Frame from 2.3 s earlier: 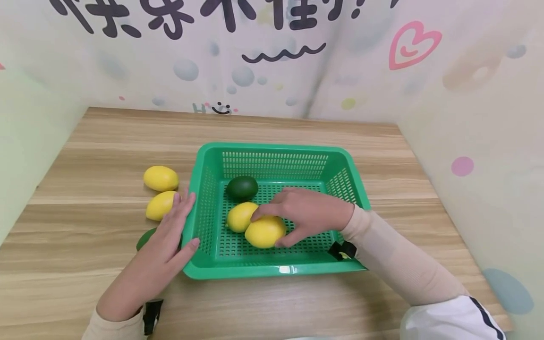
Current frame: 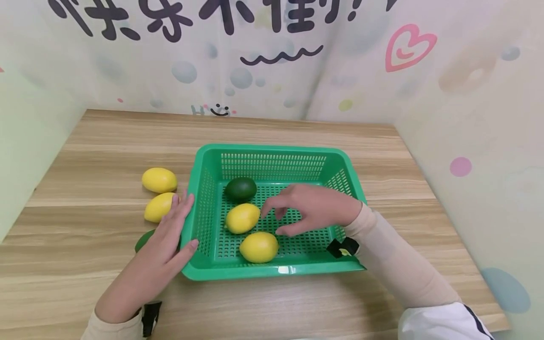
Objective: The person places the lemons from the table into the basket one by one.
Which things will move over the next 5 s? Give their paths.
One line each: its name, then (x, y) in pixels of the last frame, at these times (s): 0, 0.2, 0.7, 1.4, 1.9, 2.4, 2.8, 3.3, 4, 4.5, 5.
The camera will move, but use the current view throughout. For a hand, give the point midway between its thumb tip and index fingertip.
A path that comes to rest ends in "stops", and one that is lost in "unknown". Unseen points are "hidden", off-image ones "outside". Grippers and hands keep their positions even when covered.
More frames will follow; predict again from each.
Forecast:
dark green lemon: (147, 243) (147, 243) (147, 243) (147, 243) (147, 243) (147, 243) (147, 243) (147, 243) (147, 243) (165, 243) (164, 246)
right hand: (269, 228) (273, 221) (291, 206) (321, 200) (339, 198) (355, 198) (358, 192) (348, 187) stops

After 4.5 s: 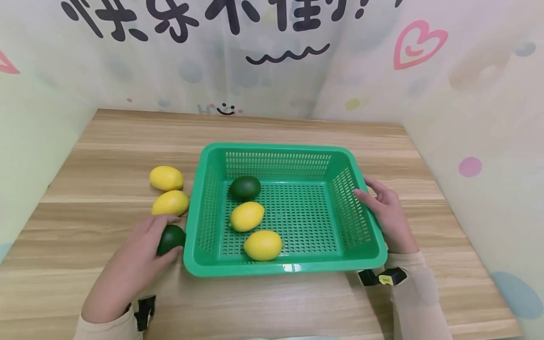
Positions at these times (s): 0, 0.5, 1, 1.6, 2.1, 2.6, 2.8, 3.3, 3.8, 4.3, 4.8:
dark green lemon: (168, 240) (167, 243) (158, 237) (152, 229) (168, 226) (186, 216) (192, 211) (191, 207) (195, 201) (203, 196) (211, 193)
left hand: (180, 235) (177, 241) (168, 233) (161, 221) (174, 215) (188, 203) (191, 199) (189, 196) (190, 190) (196, 184) (200, 180)

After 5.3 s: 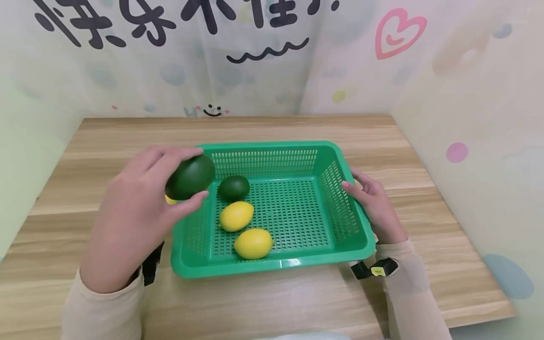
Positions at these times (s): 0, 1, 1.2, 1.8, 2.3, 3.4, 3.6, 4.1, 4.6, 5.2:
dark green lemon: (190, 178) (209, 169) (213, 169) (223, 170) (233, 166) (249, 164) (251, 164) (261, 167) (271, 171) (277, 168)
left hand: (201, 173) (217, 166) (221, 166) (232, 167) (243, 164) (259, 161) (260, 162) (272, 165) (280, 171) (286, 169)

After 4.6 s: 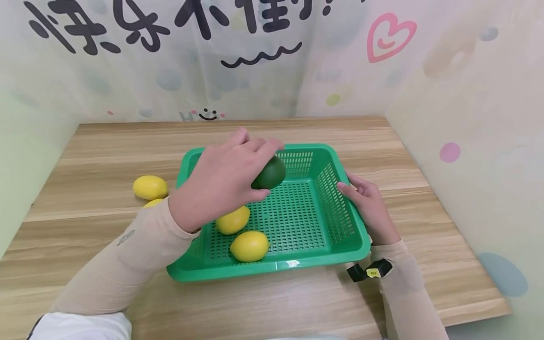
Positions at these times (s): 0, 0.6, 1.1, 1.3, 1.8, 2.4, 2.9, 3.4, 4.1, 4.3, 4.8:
dark green lemon: (265, 173) (272, 170) (276, 175) (276, 176) (280, 175) (283, 180) (288, 177) (287, 176) (290, 171) stops
left hand: (274, 173) (281, 171) (285, 177) (285, 178) (287, 177) (291, 181) (294, 179) (294, 178) stops

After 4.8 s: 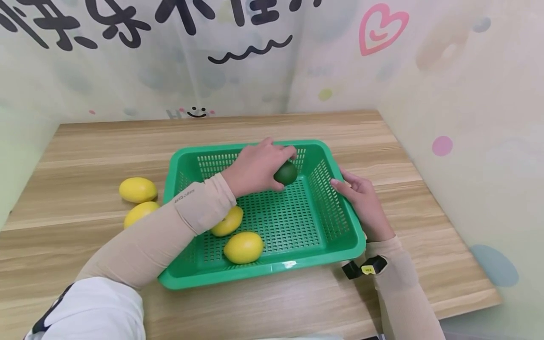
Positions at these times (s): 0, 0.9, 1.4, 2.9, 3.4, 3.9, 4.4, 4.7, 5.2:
dark green lemon: (283, 173) (280, 173) (279, 174) (272, 181) (266, 184) stops
left hand: (288, 175) (286, 176) (284, 179) (276, 184) (269, 180) (268, 177) stops

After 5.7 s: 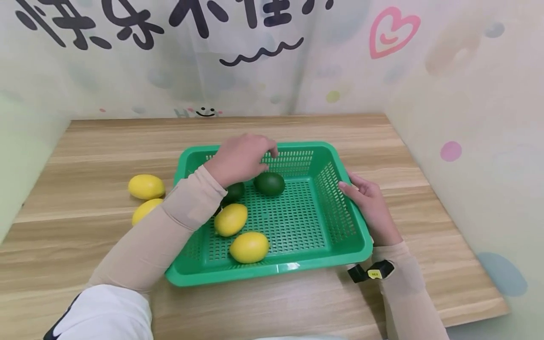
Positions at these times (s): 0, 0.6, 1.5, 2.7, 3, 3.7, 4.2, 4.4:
left hand: (272, 165) (262, 160) (238, 159) (200, 157) (185, 159) (159, 168) (152, 181) (154, 188)

